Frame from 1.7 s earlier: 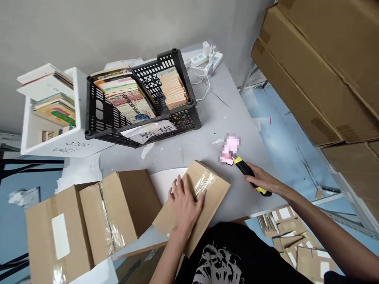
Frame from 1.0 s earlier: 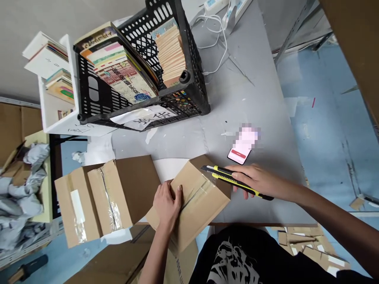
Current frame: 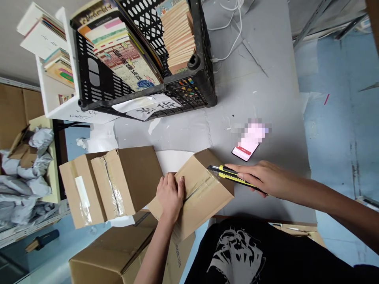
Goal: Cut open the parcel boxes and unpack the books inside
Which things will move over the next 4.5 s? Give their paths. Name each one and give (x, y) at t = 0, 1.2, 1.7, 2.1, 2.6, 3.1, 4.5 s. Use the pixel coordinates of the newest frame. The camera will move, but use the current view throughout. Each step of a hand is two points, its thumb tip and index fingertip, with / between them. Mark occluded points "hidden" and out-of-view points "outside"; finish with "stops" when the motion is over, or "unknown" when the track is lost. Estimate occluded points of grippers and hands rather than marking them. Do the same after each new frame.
small taped cardboard parcel box: (194, 192) (193, 194) (192, 195) (189, 198) (193, 189) (196, 183) (200, 180)
yellow and black utility knife: (236, 177) (242, 188) (247, 197) (236, 219) (199, 161) (183, 153) (226, 221)
left hand: (179, 177)/(179, 181) (181, 177)/(179, 181) (181, 177)/(179, 180) (179, 176)/(178, 178) (176, 182)/(169, 170) (181, 166)/(175, 151) (180, 165)/(174, 150)
right hand: (241, 174)/(227, 167) (248, 189)/(234, 179) (263, 206)/(247, 190) (238, 215)/(233, 209) (197, 157)/(204, 160) (189, 163)/(186, 145) (246, 242)/(225, 209)

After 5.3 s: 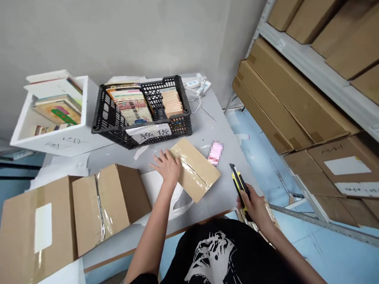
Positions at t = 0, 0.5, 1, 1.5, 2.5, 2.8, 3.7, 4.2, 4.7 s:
small taped cardboard parcel box: (193, 169) (182, 173) (180, 175) (178, 175) (178, 175) (177, 175) (175, 179) (174, 184) (175, 187)
yellow and black utility knife: (241, 190) (209, 169) (199, 155) (200, 169) (203, 172) (207, 176) (223, 185) (222, 195) (220, 195)
left hand: (177, 156)/(167, 149) (166, 167)/(154, 170) (172, 168)/(163, 163) (177, 162)/(172, 159) (178, 161)/(172, 157) (178, 160)/(172, 157) (175, 172)/(168, 158) (169, 183)/(166, 168) (174, 187)/(162, 173)
right hand: (240, 192)/(235, 187) (213, 167)/(210, 168) (203, 154)/(199, 154) (211, 165)/(204, 159) (214, 167)/(205, 162) (217, 168)/(207, 164) (229, 188)/(220, 179) (206, 187)/(208, 180) (182, 178)/(200, 168)

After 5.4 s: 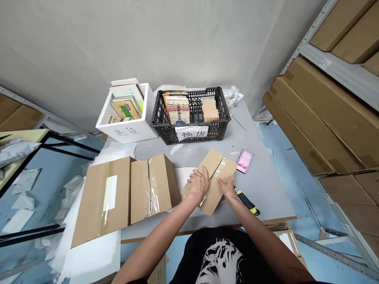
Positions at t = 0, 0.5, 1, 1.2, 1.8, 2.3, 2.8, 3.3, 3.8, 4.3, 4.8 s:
small taped cardboard parcel box: (210, 181) (213, 181) (212, 181) (211, 181) (210, 181) (211, 182) (206, 187) (208, 192) (206, 192) (210, 191) (210, 189)
yellow and black utility knife: (247, 202) (247, 202) (247, 202) (247, 202) (247, 202) (247, 202) (247, 202) (246, 201) (245, 199) (243, 198) (236, 175)
left hand: (205, 179)/(204, 168) (203, 179)/(204, 168) (207, 181)/(203, 167) (208, 180)/(201, 166) (205, 181)/(202, 167) (205, 185)/(203, 173) (198, 186)/(197, 176) (203, 175)/(204, 166) (199, 171)/(202, 168) (201, 175)/(204, 167) (199, 176)/(202, 166)

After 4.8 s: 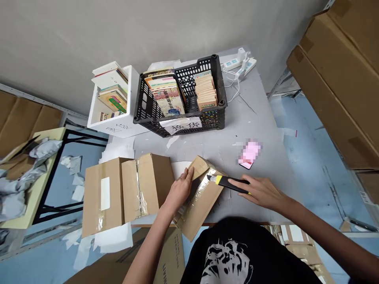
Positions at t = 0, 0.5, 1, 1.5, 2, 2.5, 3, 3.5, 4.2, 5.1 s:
yellow and black utility knife: (229, 183) (227, 167) (258, 196) (257, 203) (257, 203) (257, 203) (257, 203) (253, 200) (256, 196) (232, 165)
left hand: (187, 181)/(192, 167) (183, 183)/(192, 168) (196, 182)/(195, 175) (195, 178)/(195, 166) (185, 160)/(180, 163) (186, 158)/(185, 161) (185, 159)/(183, 160) (220, 185)/(211, 179) (219, 180)/(211, 178) (224, 183)/(214, 180)
right hand: (242, 192)/(232, 181) (239, 170)/(228, 163) (261, 207)/(259, 193) (225, 187)/(230, 175) (213, 183)/(216, 167) (206, 196)/(209, 180) (203, 191)/(211, 181) (254, 190)/(259, 182) (262, 205)/(255, 193) (235, 161)/(226, 164)

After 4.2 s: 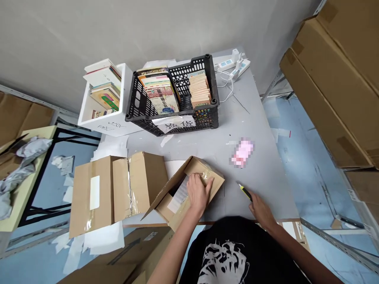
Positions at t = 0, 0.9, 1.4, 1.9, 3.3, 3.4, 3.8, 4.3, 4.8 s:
small taped cardboard parcel box: (188, 192) (191, 193) (191, 191) (197, 199) (191, 201) (190, 200) (195, 198) (194, 191) (192, 189)
yellow and black utility knife: (248, 195) (223, 164) (233, 168) (252, 188) (248, 201) stops
left hand: (210, 178)/(203, 177) (215, 181)/(206, 179) (216, 181)/(206, 182) (227, 219)/(230, 203) (192, 216)/(188, 212) (190, 211)/(186, 206) (183, 199)/(185, 198) (184, 187)/(184, 191) (177, 176)/(182, 177)
right hand: (253, 203)/(248, 191) (226, 159)/(217, 163) (232, 163)/(224, 167) (258, 194)/(249, 184) (207, 178)/(205, 164) (208, 174)/(205, 164) (215, 172)/(214, 166) (221, 175)/(220, 166) (220, 175)/(219, 165)

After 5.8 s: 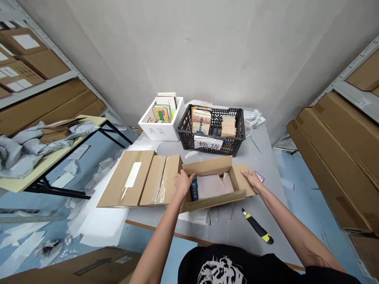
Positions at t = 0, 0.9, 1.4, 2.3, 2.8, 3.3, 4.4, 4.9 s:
small taped cardboard parcel box: (214, 186) (214, 188) (212, 187) (212, 168) (214, 158) (218, 189) (216, 188) (214, 184)
yellow and black utility knife: (258, 227) (258, 227) (258, 227) (258, 227) (258, 227) (258, 227) (245, 201) (237, 188)
books wrapped in white foam sheet: (211, 186) hidden hidden hidden hidden (228, 157) stops
right hand: (240, 169)/(238, 170) (238, 218)/(230, 212) (239, 177)/(237, 177) (229, 181)/(237, 168) (224, 199)/(243, 177) (235, 247)/(233, 229) unknown

